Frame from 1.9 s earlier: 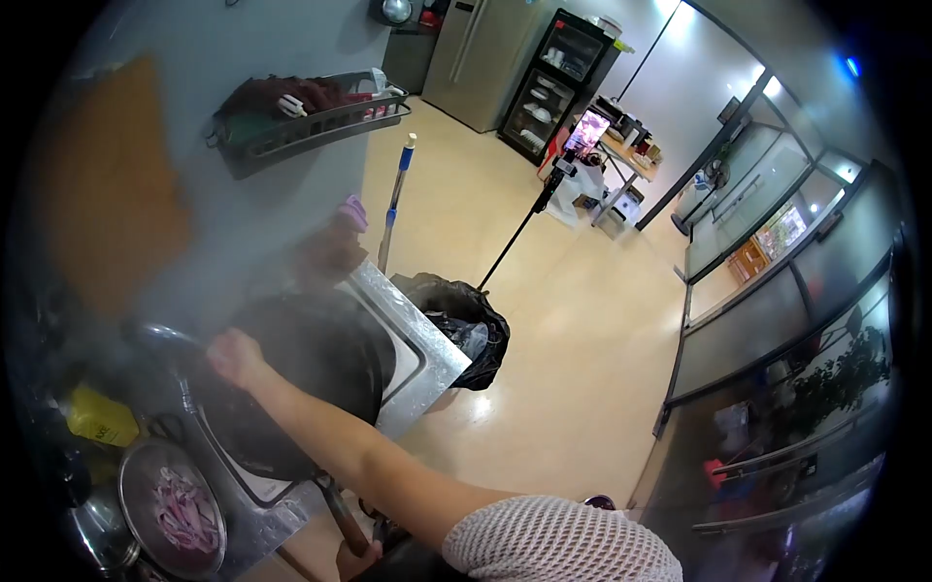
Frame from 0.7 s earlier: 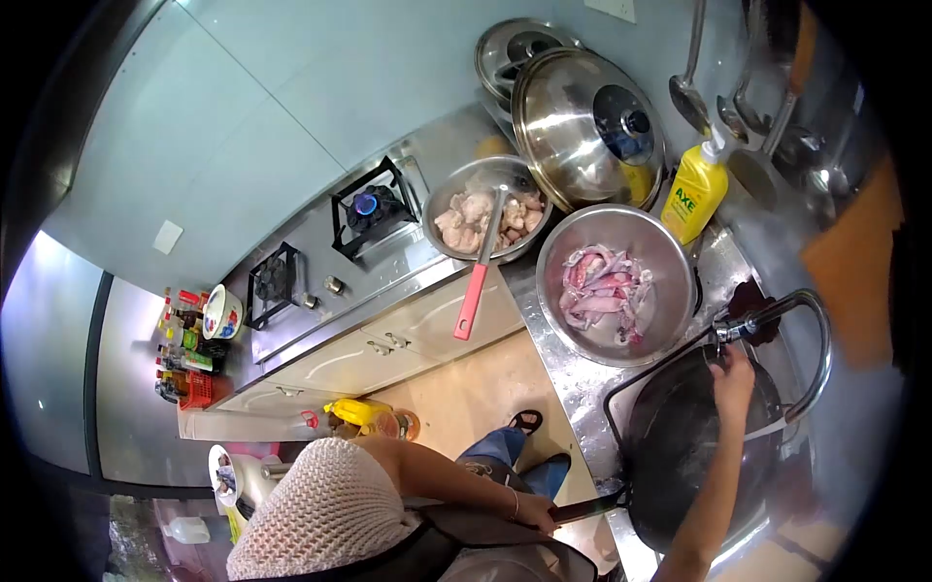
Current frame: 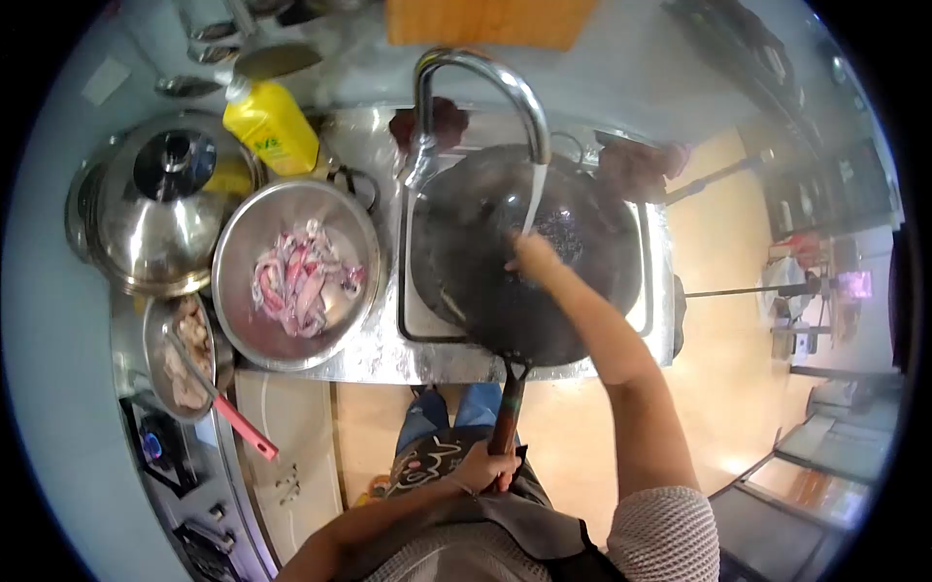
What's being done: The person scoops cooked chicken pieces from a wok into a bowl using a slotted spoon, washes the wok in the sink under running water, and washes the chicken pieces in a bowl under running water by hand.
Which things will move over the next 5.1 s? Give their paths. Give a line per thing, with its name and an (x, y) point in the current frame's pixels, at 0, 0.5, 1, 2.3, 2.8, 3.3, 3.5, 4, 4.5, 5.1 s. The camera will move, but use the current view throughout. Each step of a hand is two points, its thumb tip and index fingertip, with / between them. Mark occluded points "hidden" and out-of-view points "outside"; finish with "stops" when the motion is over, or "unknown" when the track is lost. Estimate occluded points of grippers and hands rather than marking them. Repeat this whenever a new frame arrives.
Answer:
black wok with wooden handle: (527, 255) (532, 259) (527, 261) (543, 267) (549, 266) (547, 263) (543, 265) (515, 267) (523, 270) (575, 287)
steel wool scrubber: (517, 262) (555, 193) hidden (503, 207) (575, 301) (484, 223) (485, 283) (521, 267) (550, 235) (563, 255)
left hand: (520, 459)/(511, 463) (517, 466)/(505, 462) (517, 469)/(508, 465) (519, 467)/(511, 463) (523, 465)/(513, 464) (524, 465)/(517, 462) (524, 466)/(516, 465) (481, 485)/(469, 478) (489, 494)/(480, 487) (536, 504)/(514, 499)
right hand: (511, 268)/(510, 240) (556, 193)/(558, 186) (549, 226)/(550, 215) (495, 206)/(514, 181) (574, 308)/(575, 306) (481, 233)/(490, 215) (478, 312)/(470, 291) (522, 291)/(510, 266) (556, 266)/(545, 259) (578, 288)/(569, 284)

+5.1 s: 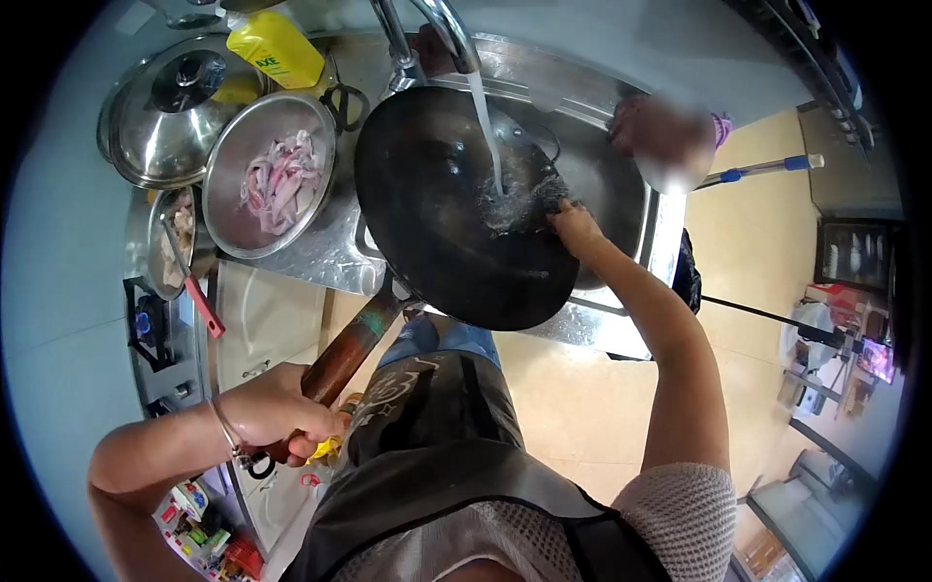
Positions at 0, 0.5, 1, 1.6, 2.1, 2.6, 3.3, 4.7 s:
black wok with wooden handle: (466, 207) (460, 206) (445, 205) (451, 207) (451, 212) (421, 207) (431, 216) (452, 264)
steel wool scrubber: (550, 199) (537, 192) hidden hidden (492, 133) (473, 149) (442, 253) (547, 162)
left hand: (343, 431)/(324, 414) (332, 428)/(307, 407) (322, 434)/(308, 420) (330, 413)/(323, 406) (323, 418)/(309, 414) (319, 415)/(310, 411) (316, 409)/(315, 408) outside
right hand: (560, 239)/(553, 233) (552, 216)/(548, 212) (482, 170)/(482, 150) (424, 127)/(407, 108) (484, 132)/(481, 116) (465, 157)/(462, 142) (453, 247)/(431, 240) (639, 258)/(634, 228)

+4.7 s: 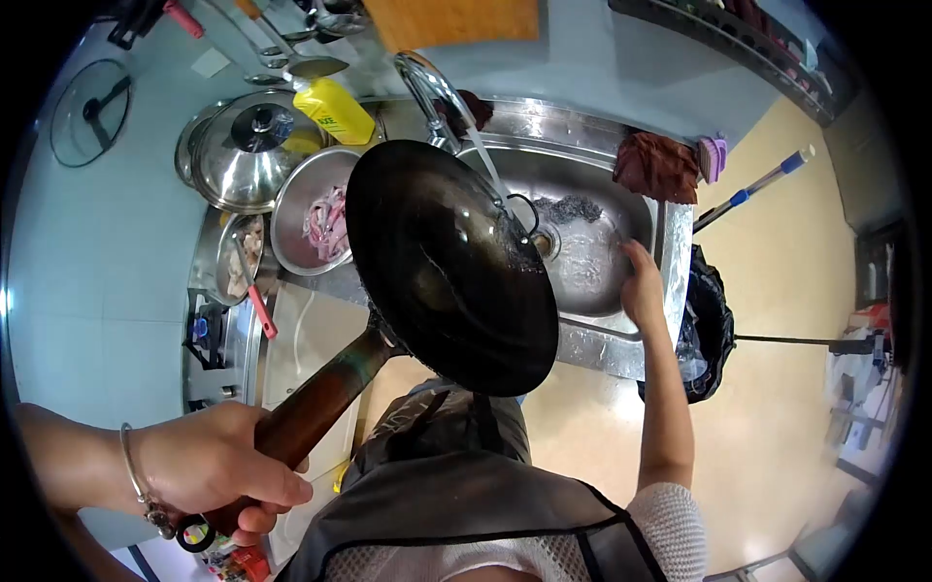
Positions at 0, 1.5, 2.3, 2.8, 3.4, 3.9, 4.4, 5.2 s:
black wok with wooden handle: (451, 266) (129, 316) (170, 330) (180, 320) stops
left hand: (310, 496)/(280, 495) (197, 534)/(198, 527) (188, 438)/(192, 435) (223, 385)/(224, 394) (239, 356)/(247, 356) (241, 318)/(248, 318) (250, 292)/(254, 290) (206, 329)/(221, 332)
right hand: (634, 275)/(626, 248) (174, 499)/(176, 489) (183, 428)/(189, 435) (186, 373)/(186, 370) (417, 165)/(428, 154) (88, 321)/(90, 312) (287, 201)/(296, 205) (517, 138)/(504, 145)

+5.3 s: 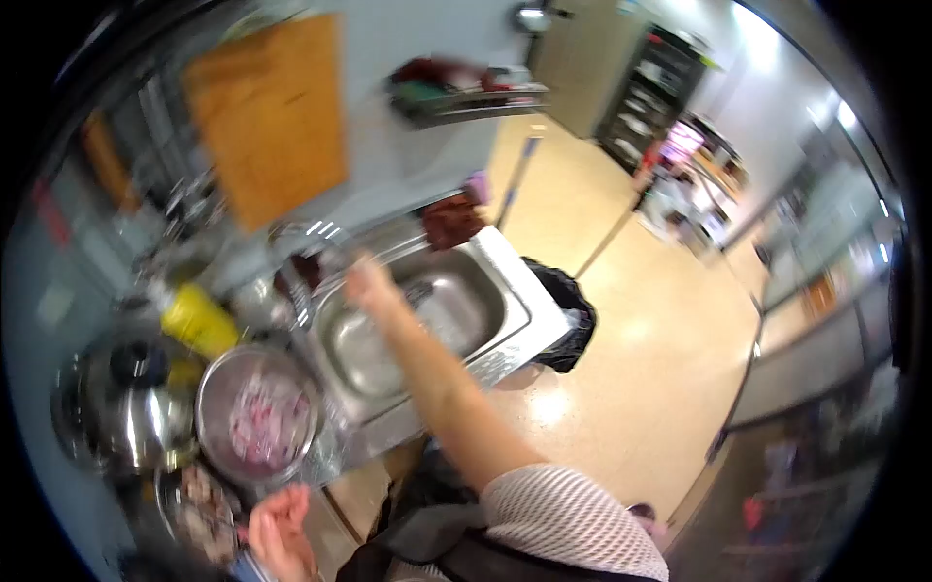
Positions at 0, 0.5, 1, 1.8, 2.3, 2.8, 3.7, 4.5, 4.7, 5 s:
steel bowl of chicken pieces: (200, 512) hidden hidden hidden hidden hidden (198, 513) (288, 492) (378, 399) (412, 328)
left hand: (261, 503)/(279, 488) (362, 261)/(381, 267) (351, 267)/(371, 266) (366, 264)/(374, 272) (368, 266)/(361, 282) (363, 335)/(359, 331) (217, 560)/(211, 562) (322, 561)/(290, 563) (393, 470)/(354, 478) (429, 368)/(422, 366)
right hand: (359, 250)/(354, 259) (353, 266)/(347, 273) (371, 260)/(373, 263) (356, 281)/(353, 277) (366, 286)/(370, 293) (355, 317)/(364, 321) (208, 490)/(210, 466) (331, 447)/(314, 425) (436, 356)/(423, 338) (452, 296)/(444, 290)

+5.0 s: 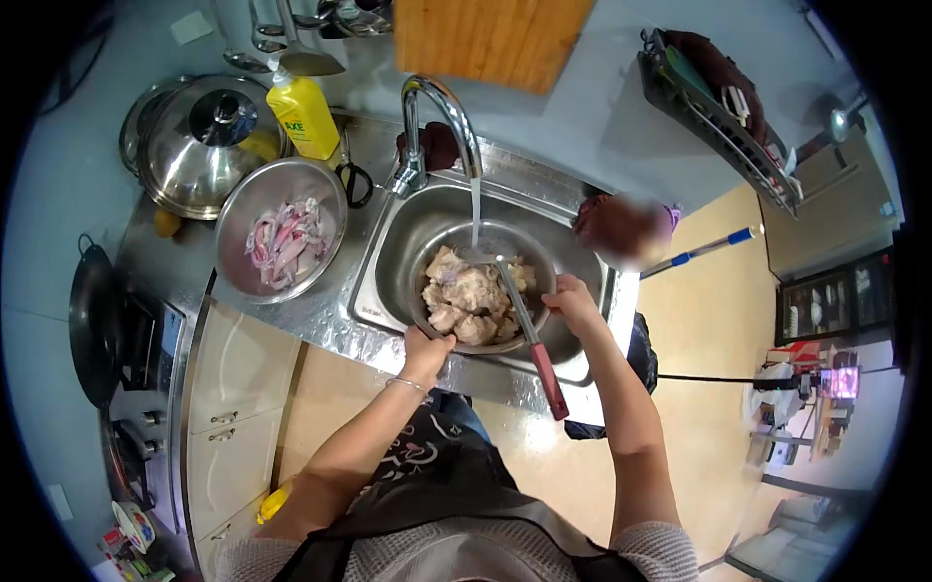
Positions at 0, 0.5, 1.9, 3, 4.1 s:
steel bowl of chicken pieces: (478, 288) (467, 271) (466, 272) (466, 272) hidden
slotted spoon with pink handle: (530, 335) (525, 302) outside hidden outside
left hand: (453, 339)/(449, 330) (448, 304)/(442, 313) (415, 282)/(420, 284) (365, 315)/(369, 311) (319, 508)/(324, 510)
right hand: (542, 298)/(541, 285) (520, 301)/(525, 290) unknown

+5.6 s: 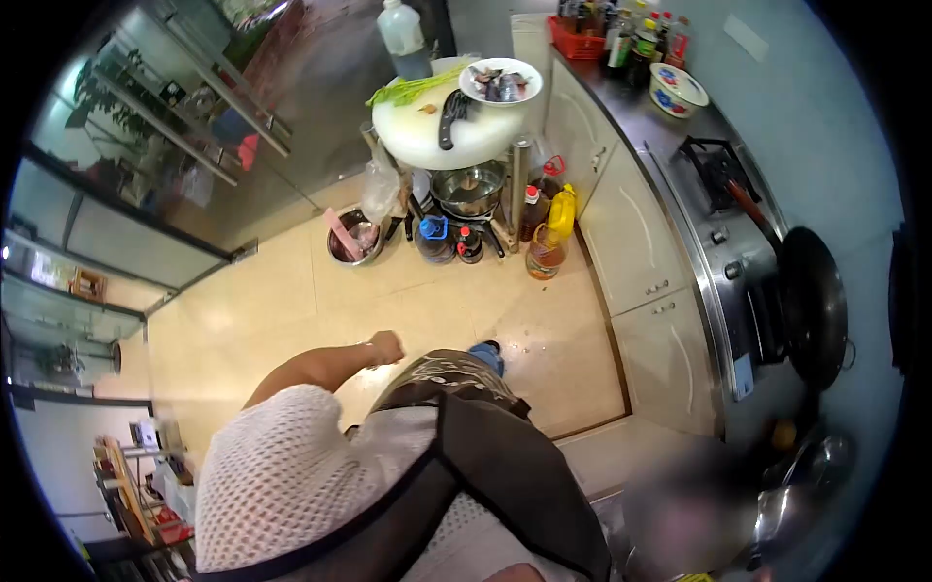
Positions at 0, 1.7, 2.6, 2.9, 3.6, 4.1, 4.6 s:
steel mesh colander: (469, 186) (488, 243) (528, 470) outside outside outside outside

